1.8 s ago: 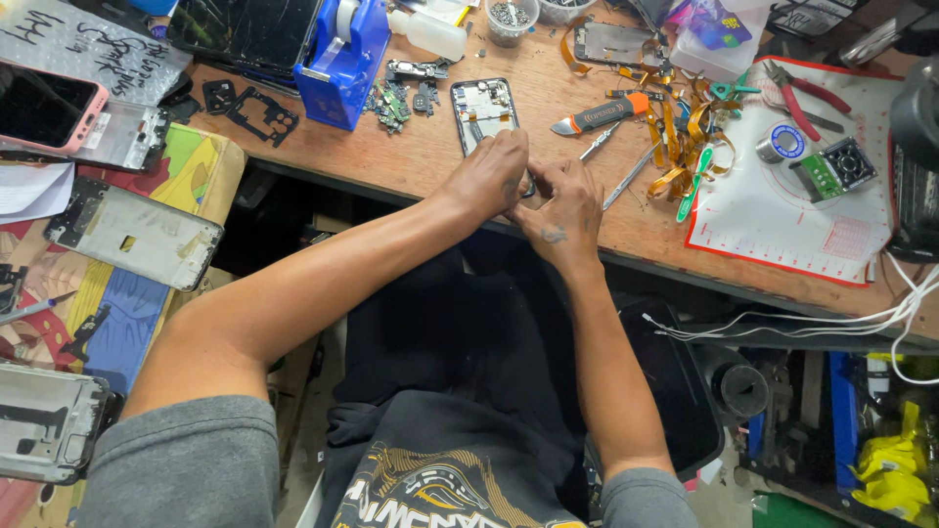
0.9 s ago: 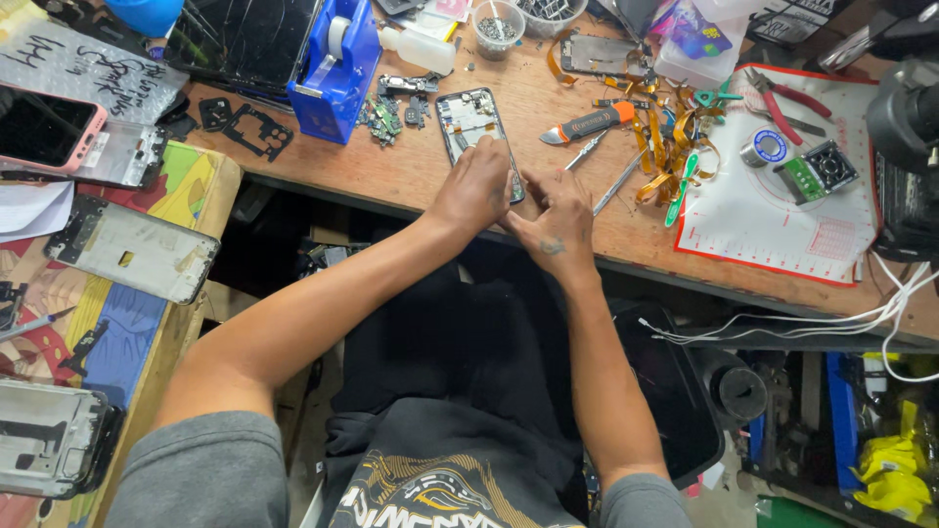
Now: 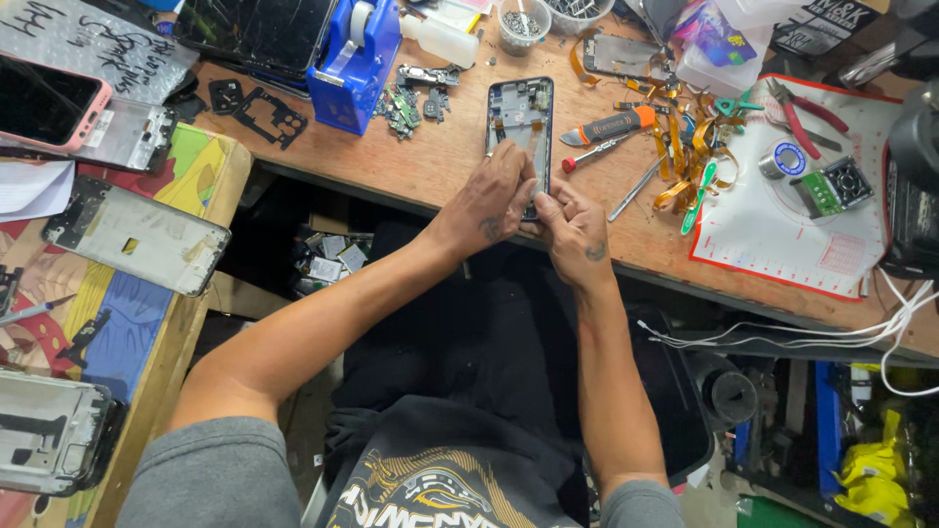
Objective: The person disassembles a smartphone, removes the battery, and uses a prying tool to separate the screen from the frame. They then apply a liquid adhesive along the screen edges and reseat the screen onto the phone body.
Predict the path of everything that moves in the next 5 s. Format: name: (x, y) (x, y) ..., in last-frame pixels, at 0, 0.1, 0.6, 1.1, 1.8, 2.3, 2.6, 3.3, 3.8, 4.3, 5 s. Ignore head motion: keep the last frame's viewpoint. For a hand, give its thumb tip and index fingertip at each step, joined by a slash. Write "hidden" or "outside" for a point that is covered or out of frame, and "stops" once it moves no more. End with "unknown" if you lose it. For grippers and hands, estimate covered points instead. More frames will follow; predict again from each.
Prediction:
left hand: (529, 182)/(525, 172) (529, 181)/(524, 170) (535, 172)/(527, 164) (537, 179)/(528, 176) (542, 183)/(523, 171) (523, 172)/(516, 166) (549, 178)/(520, 172) (531, 182)/(520, 169) (525, 186)/(544, 174) (547, 188)/(530, 189) (535, 186)/(519, 182)
right hand: (538, 193)/(525, 177) (540, 193)/(527, 177) (547, 190)/(538, 172) (546, 192)/(539, 172) (548, 194)/(544, 169) (549, 191)/(545, 169) (542, 197)/(545, 171) (549, 184)/(545, 168) (555, 183)/(550, 165) (560, 185)/(553, 167) (540, 185)/(540, 172)

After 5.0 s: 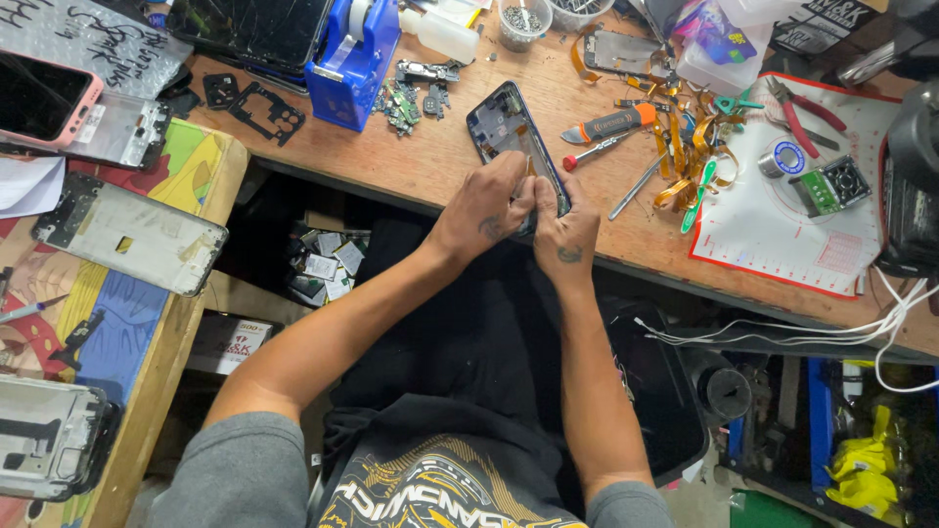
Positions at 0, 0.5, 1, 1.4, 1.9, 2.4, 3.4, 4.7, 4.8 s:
translucent plastic film: hidden hidden hidden hidden (501, 154) (510, 153) (463, 123) (538, 158) (539, 167)
left hand: (534, 181)/(519, 176) (522, 181)/(508, 175) (512, 159)/(522, 149) (538, 179)/(516, 167) (482, 151)/(487, 142) (533, 183)/(504, 148) (482, 133)/(478, 129) (515, 159)/(528, 142) (520, 167)/(528, 147)

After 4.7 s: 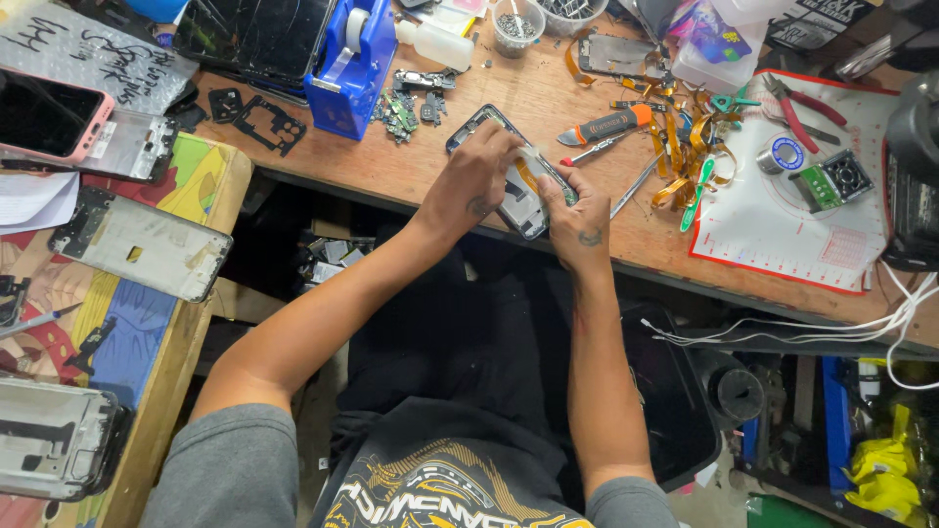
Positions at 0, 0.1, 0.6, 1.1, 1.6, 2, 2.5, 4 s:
dark blue smartphone with exposed internals: (512, 170) (511, 169) (511, 166) (527, 159) (520, 160) (529, 147) (548, 137) (554, 134)
translucent plastic film: (530, 160) (530, 169) (531, 161) (491, 128) (360, 251) hidden hidden hidden
left hand: (507, 162)/(519, 145) (512, 169)/(519, 150) (510, 165)/(517, 142) (479, 116)/(471, 102) (347, 243)/(357, 241) (391, 231)/(383, 228) (549, 194)/(539, 182) (537, 174)/(527, 172)
right hand: (540, 176)/(537, 167) (541, 177)/(536, 169) (545, 173)/(543, 165) (562, 168)/(559, 159) (556, 172)/(552, 162) (571, 167)/(560, 156) (579, 176)/(579, 162) (587, 169)/(571, 169)

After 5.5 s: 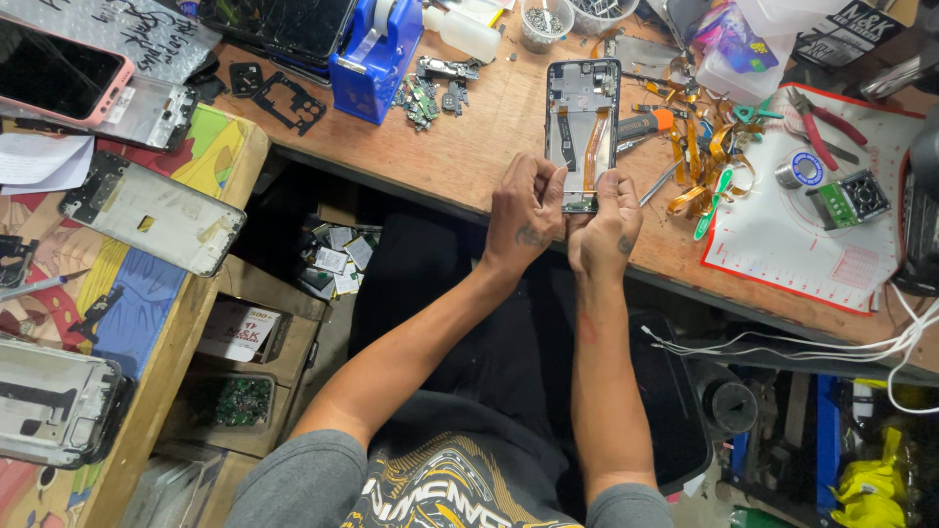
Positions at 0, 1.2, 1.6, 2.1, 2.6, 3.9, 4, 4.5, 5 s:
dark blue smartphone with exposed internals: (581, 136) (569, 139) (569, 144) (562, 143) (547, 158) (534, 162) stops
orange flex cable: (593, 145) (593, 145) (593, 145) (593, 145) (593, 145) (593, 145) (593, 145) (593, 145) (509, 159)
left hand: (564, 172)/(553, 180) (537, 167)/(532, 165) (490, 103)/(502, 71) (488, 150)/(475, 147) (475, 167)/(487, 165) (510, 225)/(513, 212) (517, 216)/(521, 206) stops
right hand: (614, 171)/(598, 170) (562, 176)/(579, 151) (569, 180)/(580, 151) (576, 174)/(576, 147) (559, 183)/(583, 160) (556, 230)/(563, 215) (566, 214)/(576, 194) (561, 212)/(559, 195) (568, 194)/(572, 179)

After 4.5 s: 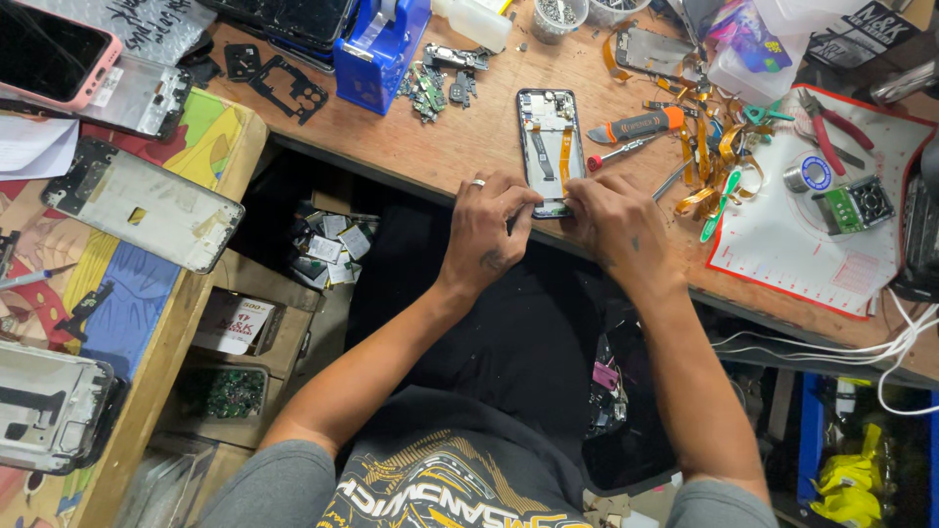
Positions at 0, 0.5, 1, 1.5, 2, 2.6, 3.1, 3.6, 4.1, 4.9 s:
dark blue smartphone with exposed internals: (552, 153) (554, 153) (550, 155) (558, 159) (556, 162) (561, 157) (559, 158) (558, 161) (571, 141) (545, 159)
orange flex cable: (565, 157) (566, 158) (566, 157) (574, 158) (572, 157) (750, 161) hidden hidden hidden hidden
left hand: (532, 207)/(537, 201) (533, 211)/(538, 202) (553, 212)/(546, 201) (551, 217)/(549, 204) (547, 216)/(553, 183) (550, 217)/(552, 199) (549, 217)/(542, 208) (516, 199)/(526, 188) (522, 133)/(496, 104) (498, 123)/(506, 100)
right hand: (573, 205)/(572, 188) (580, 187)/(586, 172) (588, 170)/(591, 162) (634, 108)/(635, 107) (587, 161)/(588, 155) (760, 153)/(772, 136) (607, 171)/(608, 152) (544, 232)/(553, 202) (611, 202)/(601, 189) (568, 238)/(588, 184)

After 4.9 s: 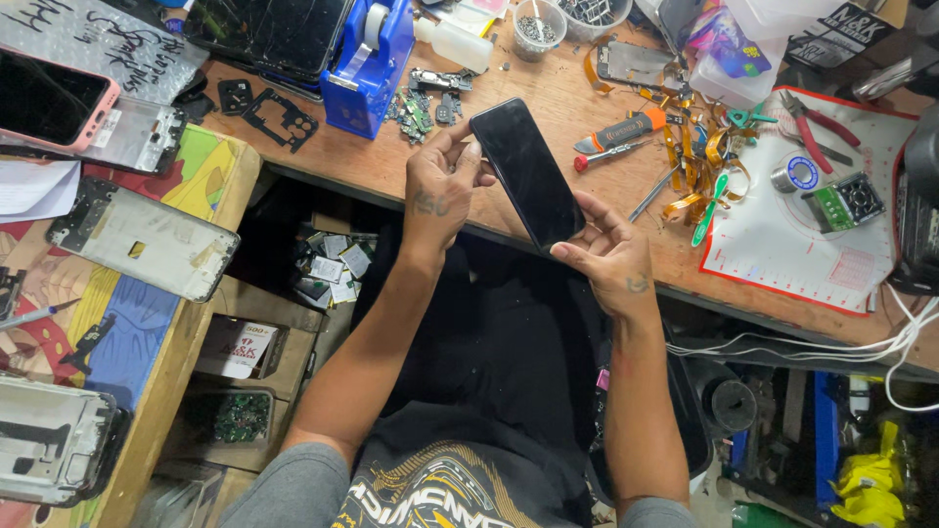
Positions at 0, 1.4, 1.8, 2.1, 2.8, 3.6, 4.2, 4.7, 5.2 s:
dark blue smartphone with exposed internals: (527, 175) (555, 205) (568, 208) (571, 212) (553, 215) stops
left hand: (479, 143)/(487, 120) (494, 182)/(495, 174) (529, 200)/(523, 178) (538, 209)/(536, 183) (504, 207)/(510, 197) (490, 210)/(490, 206) (492, 219)/(490, 215) (494, 216)/(489, 214) (491, 208)/(490, 214)
right hand: (555, 249)/(573, 196) (567, 263)/(584, 181) (569, 268)/(580, 181) (568, 269)/(581, 181) (567, 257)/(595, 179) (569, 256)/(597, 182) (570, 257)/(593, 184) (570, 263)/(587, 180) (566, 261)/(585, 178)

